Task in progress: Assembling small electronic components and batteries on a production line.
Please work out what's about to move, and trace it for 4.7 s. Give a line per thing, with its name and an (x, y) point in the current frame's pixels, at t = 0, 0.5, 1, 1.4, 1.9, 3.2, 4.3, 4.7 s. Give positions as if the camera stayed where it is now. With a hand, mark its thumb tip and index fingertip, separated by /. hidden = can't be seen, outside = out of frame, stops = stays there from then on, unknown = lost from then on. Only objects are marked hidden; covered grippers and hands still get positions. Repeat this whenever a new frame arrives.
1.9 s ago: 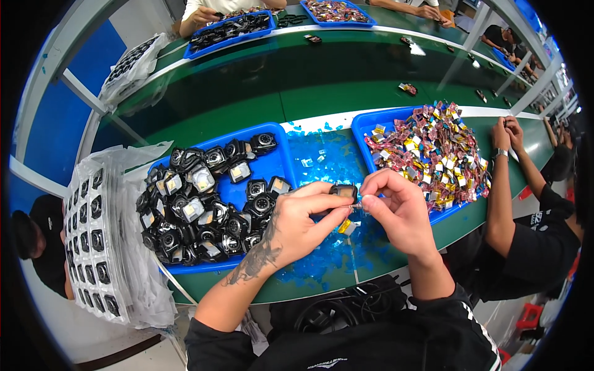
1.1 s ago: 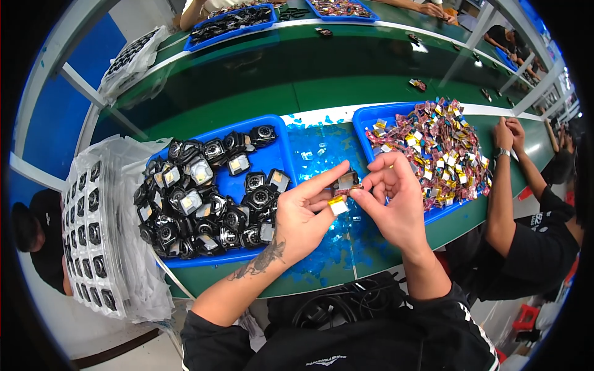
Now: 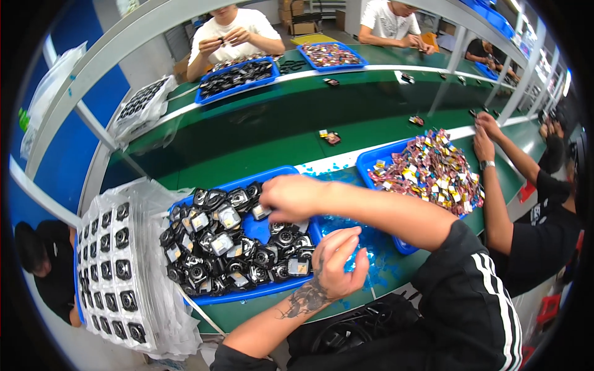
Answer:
black mini camera housing: (261, 211) (286, 210) (319, 209) (320, 210) (322, 213) (335, 222) (348, 209) (348, 212)
red circuit board with battery: hidden hidden hidden (438, 160) (431, 179) (362, 215) (364, 233) (362, 235)
left hand: (359, 248)/(351, 231) (258, 202)/(223, 192) (315, 199)/(316, 191) (331, 209)/(335, 198) (345, 222)/(347, 207) (358, 224)/(357, 219) (353, 225)/(354, 191) (355, 229)/(357, 194)
right hand: (273, 210)/(272, 202) (266, 201)/(265, 190) (420, 177)/(423, 169) (438, 163)/(438, 158) (431, 177)/(428, 174) (368, 215)/(370, 208) (358, 219)/(357, 214) (357, 218)/(356, 213)

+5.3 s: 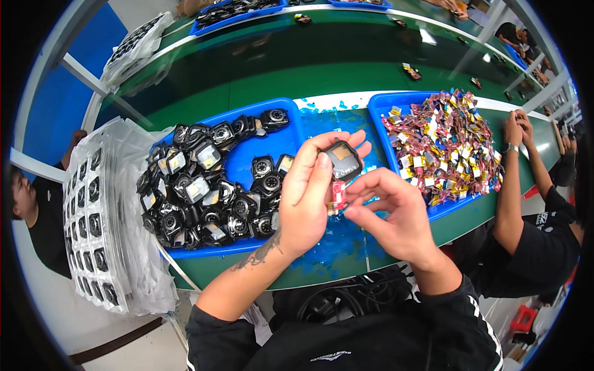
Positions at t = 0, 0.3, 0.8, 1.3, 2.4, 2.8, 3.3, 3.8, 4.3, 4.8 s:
black mini camera housing: (342, 161) (337, 166) (348, 170) (349, 172) (358, 174) (354, 174) (343, 81) (351, 77) stops
black mini camera housing: (286, 165) (286, 165) (286, 165) (286, 165) (286, 165) (286, 165) (286, 165) (282, 171) (300, 167) (325, 163)
red circuit board with battery: (337, 197) (335, 199) (368, 188) (372, 186) (367, 188) (358, 191) (339, 80) (359, 81) stops
left hand: (324, 153)/(343, 133) (324, 156)/(329, 128) (354, 192)/(371, 172) (355, 192)/(368, 175) (358, 194)/(371, 146) (350, 186)/(344, 134) (382, 216)/(411, 212) (384, 227)/(417, 229) (285, 170)/(228, 141) (297, 138)/(318, 139)
right hand: (346, 212)/(351, 190) (341, 210)/(345, 200) (384, 188)/(390, 186) (388, 183)/(393, 181) (372, 185)/(385, 173) (362, 187)/(367, 147) (342, 82)/(346, 69) (296, 170)/(289, 155) (290, 170)/(291, 161) (419, 179)/(435, 173)

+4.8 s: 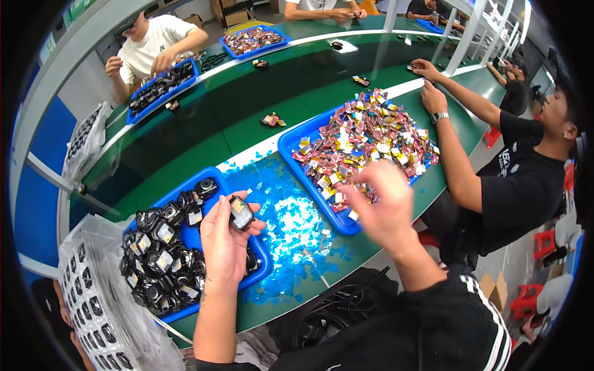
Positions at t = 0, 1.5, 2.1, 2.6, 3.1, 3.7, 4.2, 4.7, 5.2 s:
black mini camera housing: (239, 213) (266, 219) (254, 219) (257, 219) (270, 221) (260, 218) (254, 220) (264, 222) (263, 224)
red circuit board with battery: (347, 190) (298, 215) (290, 222) (289, 227) (297, 212) (294, 207) (283, 210) (298, 217) (296, 217)
red circuit board with battery: hidden hidden hidden hidden (307, 221) (305, 207) (348, 182) hidden hidden
left hand: (222, 199)/(241, 192) (304, 228)/(299, 214) (279, 214)/(284, 211) (276, 214)/(285, 216) (289, 224)/(295, 211) (288, 215)/(293, 206) (280, 214)/(287, 212) (294, 224)/(295, 216) (297, 228)/(294, 221)
right hand: (337, 194)/(349, 184) (295, 210)/(296, 201) (294, 227)/(294, 217) (301, 228)/(301, 219) (305, 210)/(304, 206) (310, 208)/(312, 207) (351, 178)/(353, 177) (305, 198)/(300, 194) (295, 210)/(299, 204)

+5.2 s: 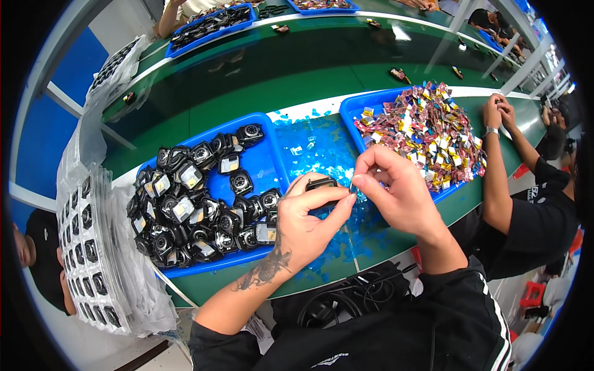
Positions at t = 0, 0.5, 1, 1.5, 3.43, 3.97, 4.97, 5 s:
black mini camera housing: (321, 189) (316, 186) (320, 185) (330, 178) (330, 158) (330, 172) (338, 173) (338, 172)
red circuit board with battery: (351, 189) (346, 181) (351, 177) (359, 177) (337, 184) (347, 196) (359, 175) (359, 173)
left hand: (348, 202)/(347, 193) (343, 194)/(342, 188) (342, 190)/(342, 187) (339, 188)/(342, 164) (322, 176)/(325, 146) (333, 193)/(341, 175) (337, 191)/(324, 145) (336, 190)/(321, 143)
right hand: (353, 182)/(358, 176) (354, 175)/(357, 166) (359, 184)/(361, 181) (370, 178)/(368, 164) (345, 188)/(353, 173) (358, 183)/(355, 183) (347, 182)/(355, 148) (345, 182)/(352, 147)

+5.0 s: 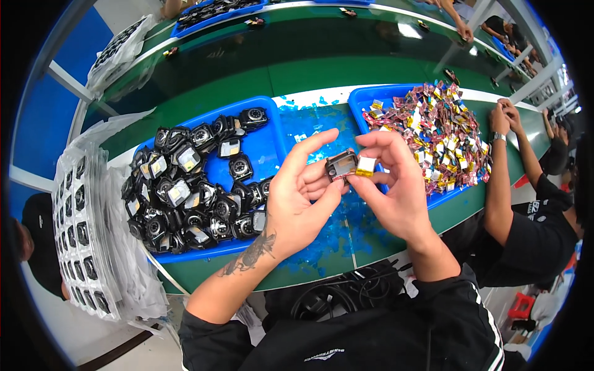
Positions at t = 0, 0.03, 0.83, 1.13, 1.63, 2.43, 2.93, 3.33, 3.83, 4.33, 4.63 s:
black mini camera housing: (342, 164) (341, 164) (324, 65) (342, 66) stops
black mini camera housing: (229, 147) (229, 147) (229, 147) (229, 147) (240, 157) (332, 144) (317, 130) (297, 145) (320, 162) (357, 181) (360, 174)
red circuit board with battery: (362, 168) (362, 166) (329, 58) (339, 63) stops
left hand: (341, 184)/(331, 134) (340, 182)/(328, 132) (378, 216)/(406, 204) (383, 236)/(421, 241) (355, 224)/(345, 221) (205, 133)/(196, 121) (285, 132)/(278, 115) (297, 144)/(305, 136) (317, 163)/(331, 162) (321, 188)/(338, 151) (326, 179)/(334, 156)
right hand: (352, 175)/(363, 140) (350, 175)/(360, 139) (317, 68)/(324, 55) (313, 62)/(316, 51) (255, 164)/(255, 153) (323, 125)/(319, 113) (325, 128)/(331, 122) (427, 148)/(434, 137) (354, 189)/(357, 160) (371, 176)/(369, 166) (367, 176)/(371, 164)

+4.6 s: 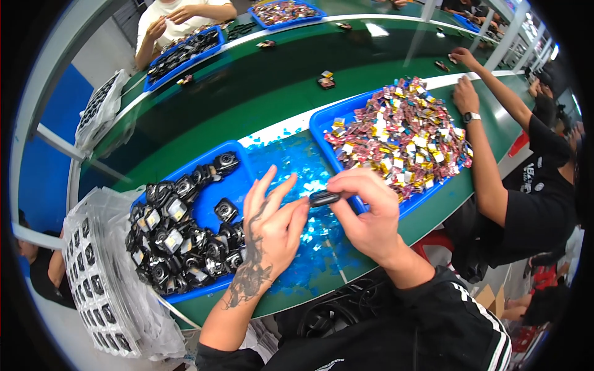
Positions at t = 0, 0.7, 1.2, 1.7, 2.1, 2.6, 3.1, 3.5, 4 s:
black mini camera housing: (325, 198) (304, 212) (283, 191) (256, 207) (290, 206) (279, 193) (287, 187) (297, 183) (297, 182)
red circuit board with battery: hidden hidden (421, 142) (313, 241) (320, 222) (312, 212) (310, 193) (313, 209) (312, 209)
left hand: (297, 207)/(299, 185) (301, 211)/(302, 187) (287, 196)/(280, 168) (284, 221)/(284, 216) (315, 222)/(313, 215) (313, 210)/(310, 203) (293, 198)/(284, 158) (301, 203)/(294, 163) (302, 205)/(296, 167)
right hand: (332, 198)/(331, 187) (329, 206)/(329, 189) (426, 147)/(423, 138) (307, 222)/(309, 214) (329, 212)/(325, 210) (326, 199)/(334, 196) (315, 192)/(307, 181) (310, 194)/(307, 183) (306, 194)/(306, 185)

